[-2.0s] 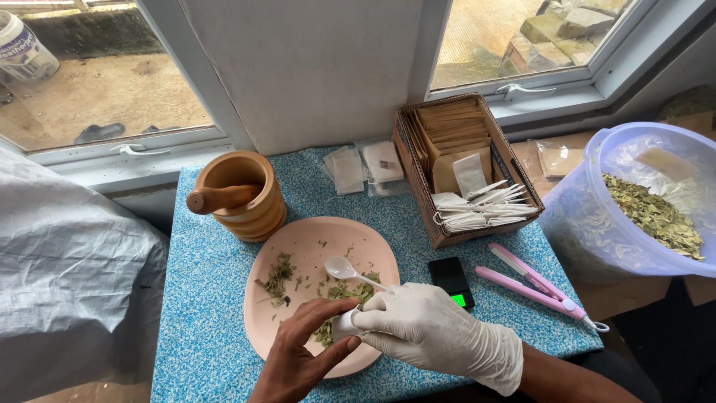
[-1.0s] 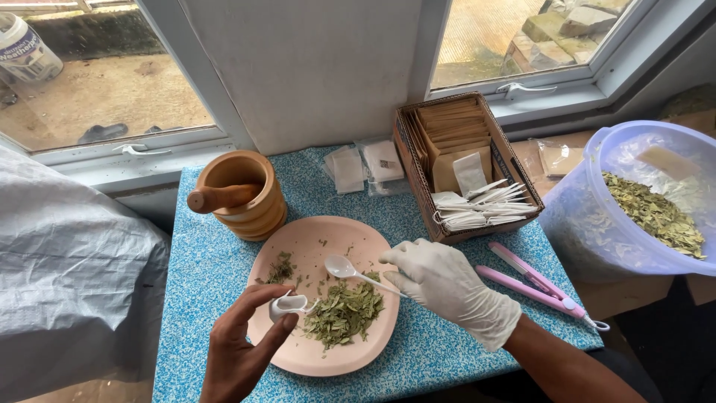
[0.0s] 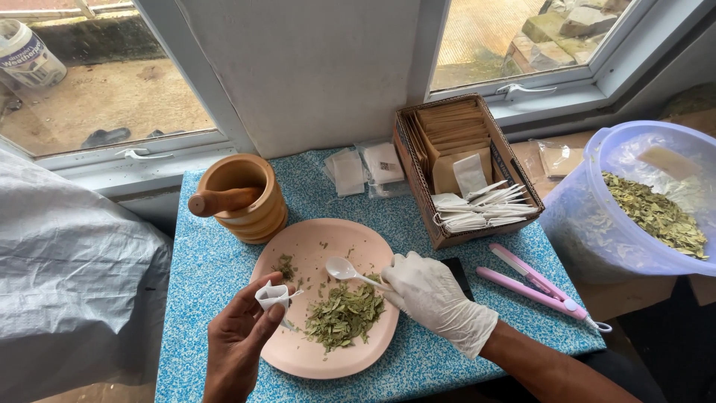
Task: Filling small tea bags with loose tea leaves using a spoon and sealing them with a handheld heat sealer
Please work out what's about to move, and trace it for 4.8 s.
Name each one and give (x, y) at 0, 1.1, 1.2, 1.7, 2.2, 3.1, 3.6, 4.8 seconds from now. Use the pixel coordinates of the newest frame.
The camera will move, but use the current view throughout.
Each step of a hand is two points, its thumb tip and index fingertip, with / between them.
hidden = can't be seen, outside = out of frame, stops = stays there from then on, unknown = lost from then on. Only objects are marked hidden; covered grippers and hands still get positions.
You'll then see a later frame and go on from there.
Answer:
small white tea bag: (273, 298) (267, 301) (265, 301) (259, 301) (254, 301) (269, 307) (285, 309) (314, 312)
white plastic spoon: (356, 275) (362, 264) (364, 264) (389, 251) (400, 253) (382, 274) (361, 289) (354, 284)
left hand: (281, 308)/(278, 276) (257, 297)/(271, 275) (256, 294)/(269, 274) (249, 296)/(264, 273) (248, 298)/(263, 273) (280, 312)/(283, 287) (294, 318)/(296, 291) (328, 322)/(327, 282)
right hand: (378, 290)/(397, 284) (390, 259)/(401, 259) (394, 258)/(402, 256) (419, 242)/(412, 239) (425, 241)/(417, 241) (416, 261)/(405, 255) (397, 268)/(385, 268) (400, 262)/(389, 264)

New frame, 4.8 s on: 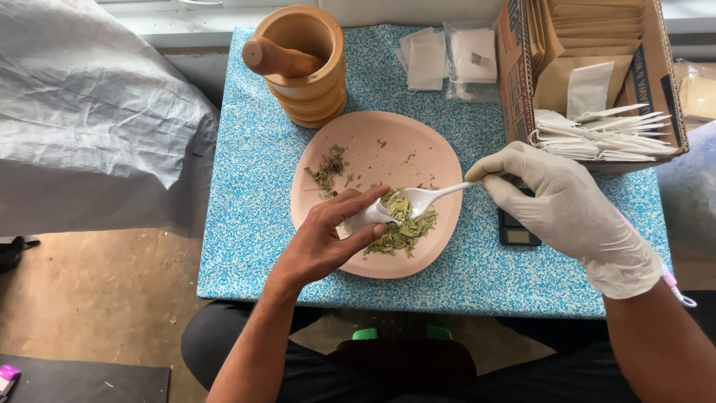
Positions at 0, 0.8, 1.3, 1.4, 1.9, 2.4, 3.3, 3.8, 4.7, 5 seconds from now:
small white tea bag: (369, 215) (377, 222) (384, 239) (385, 239) (391, 230) (397, 214) (391, 212) (392, 210) (373, 205) (326, 185)
white plastic spoon: (434, 195) (432, 196) (430, 213) (432, 215) (443, 201) (453, 200) (433, 223) (432, 221) (464, 185) (470, 163)
left hand: (384, 229)/(388, 186) (390, 230)/(396, 188) (392, 228)/(402, 189) (382, 213)/(398, 189) (390, 209)/(382, 164) (415, 235)/(404, 174) (397, 223)/(394, 165) (400, 226)/(400, 176) (386, 215)/(391, 175) (348, 198)/(348, 156)
right hand: (485, 182)/(469, 181) (484, 184)/(463, 181) (473, 200)/(456, 195) (473, 206)/(454, 201) (456, 197)/(445, 192) (459, 205)/(447, 193) (444, 233)/(429, 217) (439, 236)/(425, 221) (495, 198)/(483, 174) (494, 168)/(480, 153)

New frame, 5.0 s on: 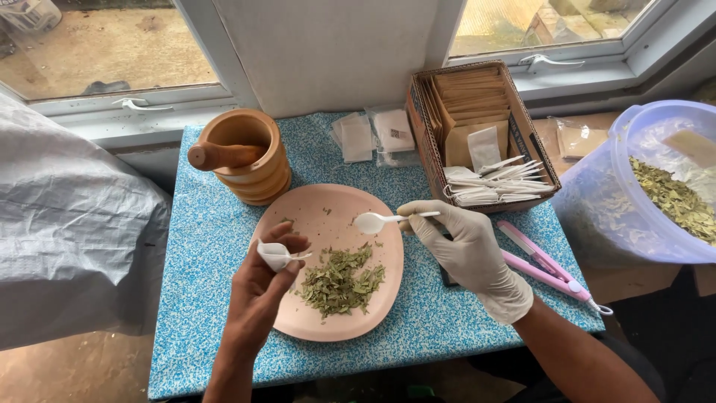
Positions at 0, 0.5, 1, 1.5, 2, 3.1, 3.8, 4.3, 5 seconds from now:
small white tea bag: (274, 255) (261, 256) (260, 254) (258, 256) (258, 259) (282, 265) (289, 264) (296, 269) (311, 275)
white plastic spoon: (392, 219) (396, 213) (397, 215) (397, 217) (389, 233) (370, 244) (363, 236) (356, 260) (379, 230)
left hand: (296, 265)/(292, 227) (283, 265)/(280, 226) (281, 263)/(280, 227) (279, 266)/(279, 230) (278, 267)/(276, 231) (296, 277)/(288, 238) (308, 280)/(294, 235) (317, 289)/(297, 235) (327, 290)/(316, 235)
right hand: (411, 221)/(398, 210) (414, 214)/(404, 204) (412, 215)/(403, 207) (412, 214)/(402, 209) (404, 224)/(393, 224) (387, 224)/(377, 225) (381, 226)/(369, 225) (371, 241)/(359, 244) (413, 206)/(394, 212)

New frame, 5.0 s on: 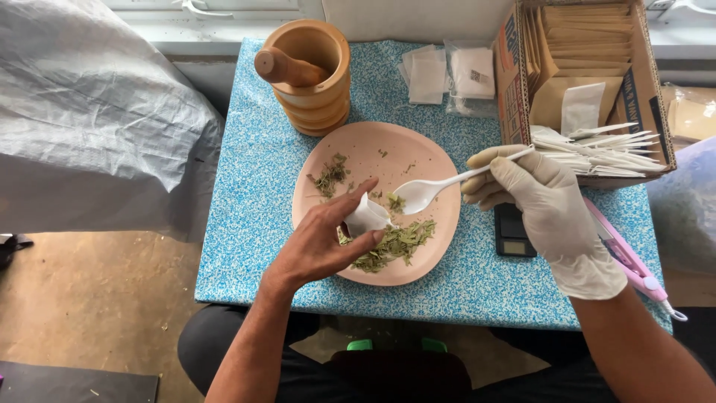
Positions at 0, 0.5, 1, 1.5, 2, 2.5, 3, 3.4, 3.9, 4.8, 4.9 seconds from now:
small white tea bag: (366, 217) (380, 217) (341, 201) (332, 204) (333, 200) (350, 208) (371, 220) (374, 223) (381, 227) (397, 208) (397, 208)
white plastic spoon: (450, 181) (435, 207) (480, 200) (443, 220) (416, 209) (441, 183) (448, 189) (442, 193) (437, 203) (464, 196) (463, 198)
left hand: (382, 235)/(376, 176) (391, 243)/(392, 178) (349, 218)/(351, 161) (338, 221)/(347, 170) (336, 222)/(342, 168) (344, 225)/(362, 172) (368, 240)/(390, 189) (373, 246)/(394, 193) (380, 253)/(392, 190) (370, 214)/(388, 199) (371, 214)/(374, 206)
right hand: (498, 161)/(471, 164) (461, 219)/(445, 198) (489, 184)/(483, 191) (453, 194)/(448, 210) (436, 188)/(426, 194) (477, 160)/(459, 163) (493, 168)/(470, 172) (479, 179)/(459, 179) (469, 205)/(446, 196) (494, 202)/(475, 184) (491, 201)/(472, 186)

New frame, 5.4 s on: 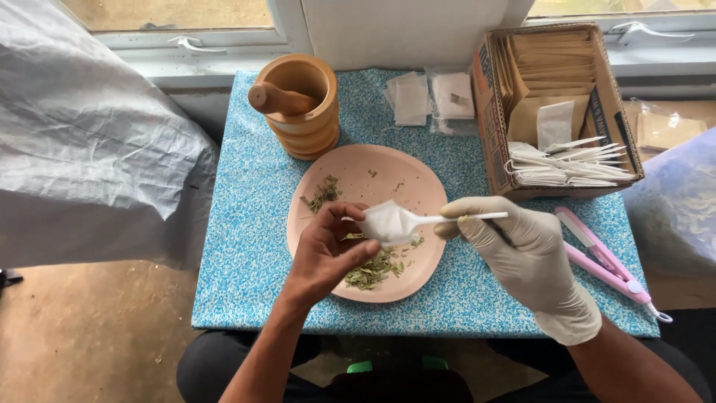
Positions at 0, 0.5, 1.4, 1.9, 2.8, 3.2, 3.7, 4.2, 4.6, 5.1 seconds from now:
small white tea bag: (387, 223) (386, 235) (390, 252) (393, 257) (368, 250) (308, 224) (313, 231) (315, 238) (312, 242) (329, 244)
white plastic spoon: (442, 219) (427, 234) (442, 237) (445, 243) (452, 230) (426, 239) (403, 245) (400, 230) (419, 202) (403, 216)
left hand: (376, 249)/(362, 222) (391, 254)/(382, 201) (392, 275)/(395, 232) (389, 280)/(399, 241) (369, 267)/(376, 239) (315, 243)/(313, 214) (316, 248)/(317, 222) (319, 255)/(321, 226) (318, 259)/(321, 230) (330, 265)/(333, 235)
right hand: (461, 226)/(445, 211) (434, 231)/(421, 226) (457, 239)/(445, 227) (465, 241)/(448, 230) (492, 221)/(469, 211) (448, 205)/(437, 217) (414, 220)/(409, 231) (422, 205)/(410, 212) (439, 192)/(427, 194) (425, 196)/(413, 201)

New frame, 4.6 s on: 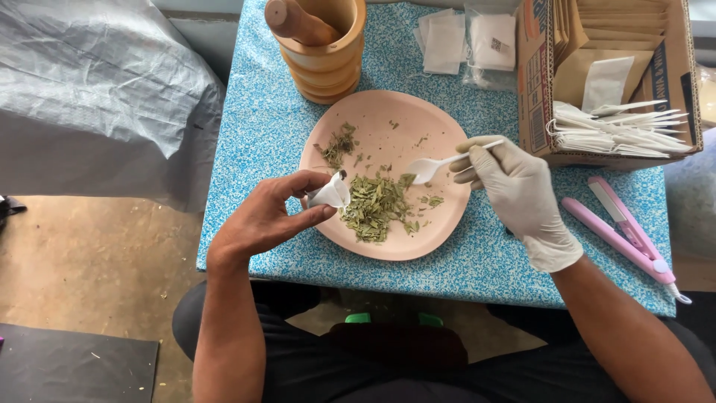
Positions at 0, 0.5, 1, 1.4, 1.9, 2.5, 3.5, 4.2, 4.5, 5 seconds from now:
small white tea bag: (329, 194) (346, 198) (370, 204) (374, 206) (378, 205) (365, 187) (333, 175) (364, 188) (367, 188) (374, 193)
white plastic spoon: (447, 160) (428, 174) (442, 172) (437, 181) (433, 201) (456, 168) (418, 182) (449, 149) (456, 148) (445, 167)
left hand: (335, 213)/(339, 183) (346, 220)/(350, 189) (370, 223)/(377, 195) (376, 226)/(385, 192) (380, 233)/(395, 170) (373, 211)/(382, 161) (335, 193)/(346, 137) (354, 206)/(374, 145) (365, 208)/(381, 144) (375, 214)/(389, 147)
right hand: (473, 150)/(457, 152) (456, 153)/(441, 159) (482, 145)/(462, 152) (469, 166)/(450, 168) (452, 206)/(433, 191) (497, 182)/(482, 156) (437, 168)/(421, 169) (489, 134)/(469, 134) (507, 128)/(479, 134) (489, 152)/(465, 152)

